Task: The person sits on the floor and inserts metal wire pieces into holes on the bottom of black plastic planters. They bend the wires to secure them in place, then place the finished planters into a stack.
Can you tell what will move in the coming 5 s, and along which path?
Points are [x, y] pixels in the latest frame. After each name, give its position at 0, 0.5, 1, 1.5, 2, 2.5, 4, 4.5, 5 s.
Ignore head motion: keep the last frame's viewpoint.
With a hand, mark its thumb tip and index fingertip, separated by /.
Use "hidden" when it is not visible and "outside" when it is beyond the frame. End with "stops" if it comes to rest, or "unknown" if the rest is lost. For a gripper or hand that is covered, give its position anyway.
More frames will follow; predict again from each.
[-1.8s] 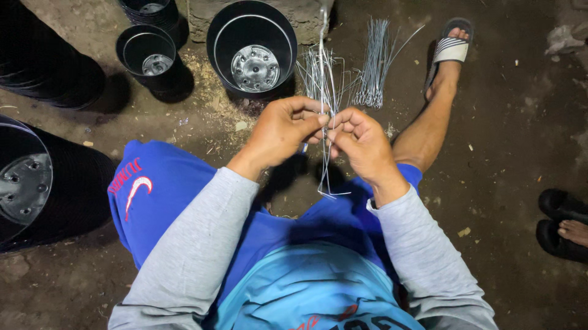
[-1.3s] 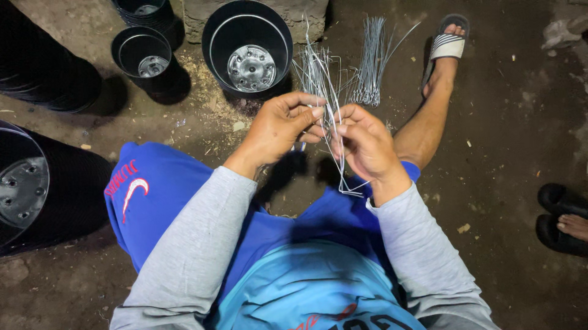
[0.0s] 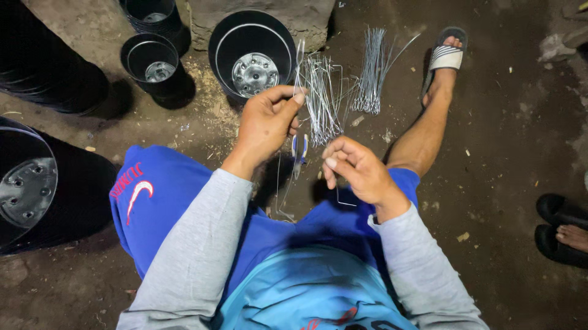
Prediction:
thin metal wire hanger: [294, 124] [291, 131] [322, 128] [331, 129] [333, 129] [332, 125] [339, 114] [340, 102] [295, 106]
left hand: [301, 98]/[307, 93] [310, 114]/[317, 106] [315, 124]/[316, 121] [321, 122]/[330, 128] [333, 137]/[330, 135] [330, 130]/[331, 123] [335, 122]/[330, 114] [342, 113]/[347, 108] [272, 66]/[278, 72]
right hand: [331, 162]/[327, 160] [339, 165]/[335, 161] [339, 132]/[335, 132] [343, 134]/[339, 134] [340, 118]/[338, 110] [349, 114]/[342, 106] [347, 107]/[347, 110] [348, 94]/[342, 85] [341, 175]/[343, 167]

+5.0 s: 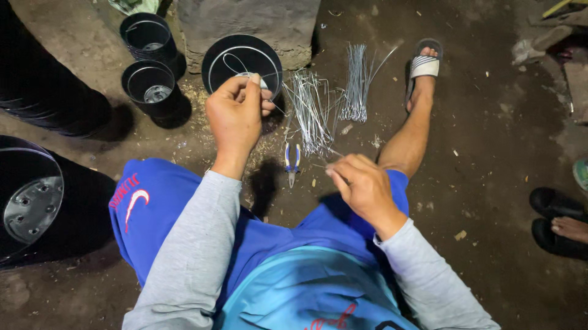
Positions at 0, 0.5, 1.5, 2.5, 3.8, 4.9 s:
thin metal wire hanger: [280, 112] [329, 145] [381, 138] [445, 42] [430, 63] [393, 67]
black plastic planter: [242, 70] [242, 70] [242, 71] [322, 150] [324, 151] [323, 172]
left hand: [257, 77]/[263, 82] [324, 117]/[321, 110] [279, 93]/[272, 95] [307, 111]/[306, 110] [320, 129]/[318, 129] [328, 154]/[328, 149]
right hand: [328, 173]/[330, 166] [349, 178]/[342, 170] [334, 175]/[333, 162] [351, 116]/[361, 94] [349, 133]/[354, 115] [348, 153]/[350, 140]

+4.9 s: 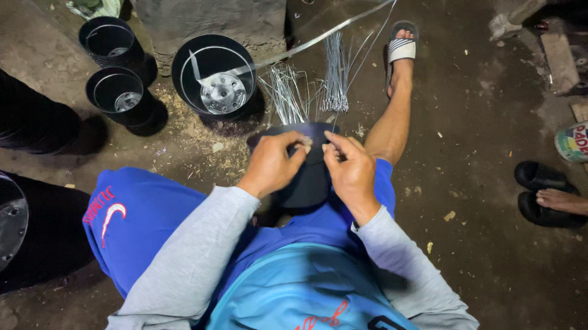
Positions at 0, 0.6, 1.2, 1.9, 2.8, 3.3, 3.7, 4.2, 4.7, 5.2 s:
thin metal wire hanger: [363, 55] [302, 71] [310, 105] [329, 102] [330, 109] [353, 107] [361, 106] [379, 87] [326, 119] [304, 108]
black plastic planter: [301, 170] [302, 192] [304, 166] [310, 186] [306, 183] [307, 184] [309, 182] [320, 172] [339, 190] [312, 171]
left hand: [306, 150]/[307, 144] [319, 162]/[317, 156] [311, 177]/[314, 173] [319, 172]/[314, 158] [324, 166]/[321, 167] [329, 170]/[329, 168] [334, 176]/[335, 171] [282, 117]/[273, 91] [304, 183]/[305, 188] [313, 159]/[311, 160]
right hand: [326, 148]/[327, 134] [321, 171]/[321, 162] [322, 177]/[324, 174] [328, 171]/[328, 167] [332, 180]/[334, 181] [327, 184]/[331, 182] [329, 195]/[332, 191] [353, 187]/[357, 183] [390, 169]/[392, 169] [325, 181]/[322, 178]

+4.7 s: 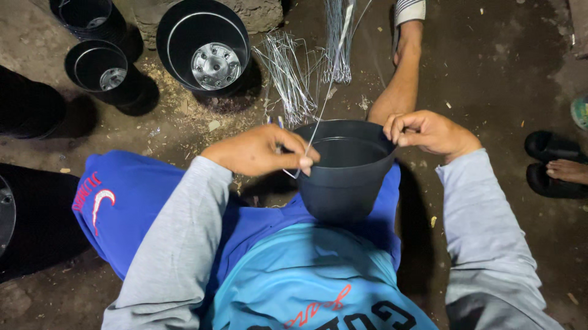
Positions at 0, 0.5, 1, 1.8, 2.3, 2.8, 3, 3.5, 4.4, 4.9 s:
thin metal wire hanger: [329, 92] [304, 80] [329, 66] [318, 66] [314, 79] [305, 98] [312, 85] [316, 72] [338, 79] [356, 78]
black plastic planter: [343, 168] [315, 150] [315, 149] [314, 156] [314, 160] [313, 164] [313, 158] [320, 127] [331, 136] [335, 137]
left hand: [307, 164]/[307, 169] [315, 136]/[313, 137] [298, 143]/[316, 115] [306, 139]/[316, 132] [307, 140]/[318, 132] [324, 142]/[321, 139] [324, 146]/[327, 144] [329, 149]/[320, 146] [339, 154]/[331, 139] [349, 154]/[347, 149]
right hand: [398, 145]/[399, 145] [328, 159]/[325, 157] [337, 135]/[335, 135] [331, 132]/[332, 133] [326, 141]/[329, 141] [322, 152]/[327, 150] [330, 154]/[338, 135] [331, 155]/[340, 147] [350, 161]/[351, 147] [358, 151]/[356, 150]

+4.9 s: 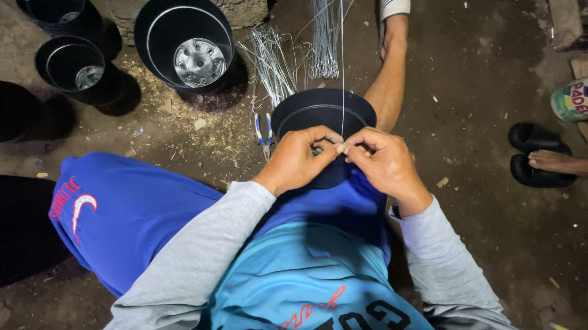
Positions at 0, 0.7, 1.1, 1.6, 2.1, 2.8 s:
thin metal wire hanger: [343, 73] [339, 74] [334, 75] [334, 77] [291, 48] [274, 8]
black plastic planter: [323, 134] [321, 137] [318, 135] [320, 124] [311, 114] [250, 118]
left hand: [338, 151]/[336, 145] [341, 141]/[340, 135] [338, 141]/[336, 134] [330, 128]/[321, 117] [290, 46]/[283, 33] [280, 1]/outside
right hand: [347, 147]/[344, 147] [339, 149]/[350, 149] [334, 161]/[339, 152] [331, 165]/[335, 160] [295, 162]/[301, 161] [326, 129]/[336, 101]

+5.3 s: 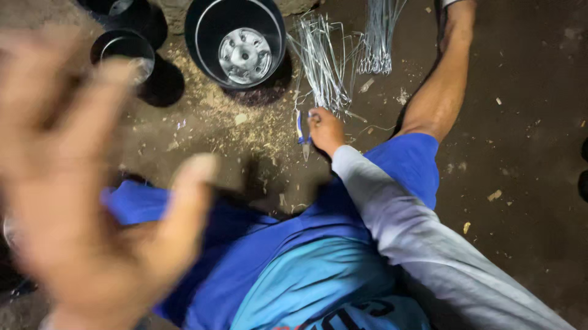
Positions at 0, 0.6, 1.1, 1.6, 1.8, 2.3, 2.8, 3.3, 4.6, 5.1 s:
thin bent metal wires: hidden [301, 87] [346, 88] [361, 72] [370, 67] [370, 106] [349, 128] [341, 110] [346, 114] [362, 120]
right hand: [306, 114]/[306, 103] [293, 93]/[292, 87] [348, 81]/[345, 78] [363, 67]/[359, 64] [371, 55]/[369, 53] [372, 93]/[367, 95] [361, 130]/[361, 115] [358, 103]/[351, 96] [355, 104]/[358, 101] [391, 75]/[390, 73]

